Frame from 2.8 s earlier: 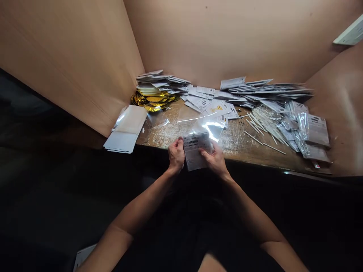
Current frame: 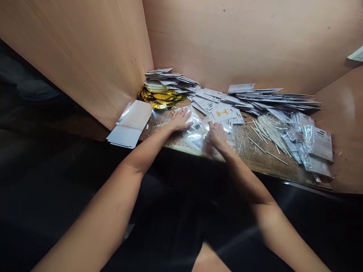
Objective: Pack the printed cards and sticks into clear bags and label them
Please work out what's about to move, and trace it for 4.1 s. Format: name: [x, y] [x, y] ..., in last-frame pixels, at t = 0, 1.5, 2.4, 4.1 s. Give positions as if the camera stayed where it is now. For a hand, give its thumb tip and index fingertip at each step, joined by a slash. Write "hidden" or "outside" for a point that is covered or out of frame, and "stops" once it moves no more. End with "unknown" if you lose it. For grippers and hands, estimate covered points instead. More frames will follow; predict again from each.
stack of printed cards: [187, 119] [183, 134] [179, 129] [312, 112]
clear plastic bag: [192, 127] [184, 139] [182, 128] [313, 112]
left hand: [192, 122]/[190, 112] [167, 154]/[175, 150] [174, 132]/[171, 130] [213, 131]/[214, 127]
right hand: [206, 132]/[203, 127] [207, 160]/[201, 156] [188, 121]/[189, 128] unknown

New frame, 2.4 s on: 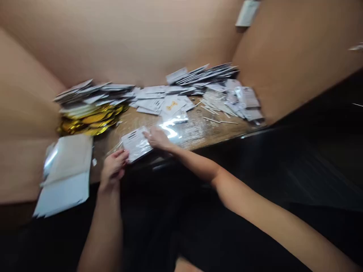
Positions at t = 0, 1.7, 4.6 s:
stack of printed cards: [136, 144] [237, 80] [237, 80]
clear plastic bag: [136, 144] [238, 80] [238, 80]
stack of printed cards: [173, 105] [173, 106] [149, 99]
left hand: [133, 150]/[129, 149] [175, 127]/[174, 123] [158, 111]/[155, 107]

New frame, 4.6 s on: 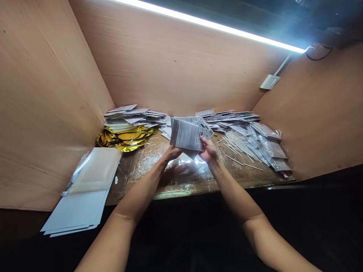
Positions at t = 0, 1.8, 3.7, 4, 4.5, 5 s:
stack of printed cards: [188, 134] [219, 160] stops
small bunch of printed cards: [166, 131] [166, 131] [184, 139] [165, 127] [187, 133] [176, 132]
left hand: [188, 144]/[185, 139] [162, 132]/[161, 133] unknown
right hand: [201, 136]/[202, 134] [221, 159]/[225, 157] [182, 119]/[182, 118] [199, 119]/[200, 118] [183, 123]/[187, 122] [181, 133]/[179, 125]

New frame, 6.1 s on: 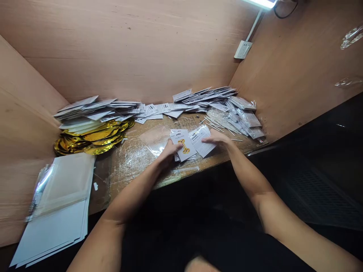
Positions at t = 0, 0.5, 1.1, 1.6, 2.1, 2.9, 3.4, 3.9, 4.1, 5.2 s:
stack of printed cards: [202, 141] [210, 136] [222, 135] [200, 127] [198, 122] [137, 122] [162, 131] [189, 137] [216, 137] [224, 154]
left hand: [185, 145]/[183, 140] [196, 131]/[201, 134] [219, 147]/[214, 138] unknown
right hand: [200, 142]/[203, 139] [211, 137]/[212, 126] [215, 145]/[214, 134] [205, 115]/[201, 110] [201, 114]/[188, 115] [162, 97]/[164, 99] [150, 125]/[145, 113] [178, 131]/[186, 122] [223, 135]/[218, 121] [223, 152]/[217, 143]

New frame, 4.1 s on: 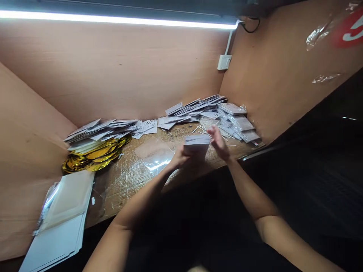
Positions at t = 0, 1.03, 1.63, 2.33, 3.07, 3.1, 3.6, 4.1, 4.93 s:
stack of printed cards: [197, 147] [207, 161] [207, 196] [192, 198] [189, 216] [190, 217] [184, 213] [184, 197] [188, 157]
clear plastic bag: [156, 157] [156, 157] [161, 174] [160, 175] [167, 182] [167, 182] [167, 179] [172, 177] [186, 147]
left hand: [199, 157]/[196, 146] [209, 166]/[202, 160] [158, 205]/[152, 187] [162, 207]/[156, 204] [168, 203]/[170, 203] [168, 204]/[169, 203] [162, 205]/[168, 206] [158, 202]/[162, 191] [182, 158]/[175, 152]
right hand: [204, 144]/[203, 130] [210, 160]/[206, 152] [211, 191]/[209, 189] [194, 194]/[191, 191] [189, 211]/[187, 204] [189, 210]/[187, 203] [186, 206]/[185, 196] [189, 196]/[190, 176] [192, 153]/[190, 142]

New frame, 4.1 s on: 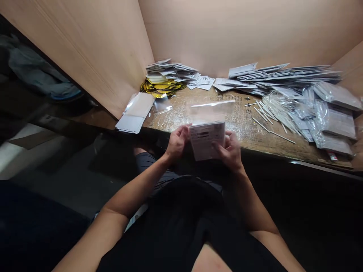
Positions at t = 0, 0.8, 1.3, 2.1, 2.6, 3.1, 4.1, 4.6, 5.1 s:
stack of printed cards: [207, 141] [228, 118] [229, 117] [231, 119] [231, 118] [236, 117] [246, 118] [244, 118] [244, 130]
clear plastic bag: [206, 121] [236, 108] [238, 104] [238, 107] [233, 116] [237, 117] [243, 122] [241, 121] [242, 134]
left hand: [190, 127]/[193, 128] [222, 115]/[219, 108] [221, 116]/[220, 111] [224, 118]/[224, 107] [222, 122]/[224, 113] [226, 121]/[226, 118] [246, 124]/[250, 112] [245, 125]/[250, 113] [243, 134]/[252, 126]
right hand: [212, 141]/[220, 132] [235, 115]/[239, 107] [232, 116]/[236, 108] [239, 121]/[239, 115] [240, 126]/[238, 122] [239, 128]/[240, 127] [236, 136]/[229, 133] [231, 136]/[228, 137] [266, 184]/[266, 192]

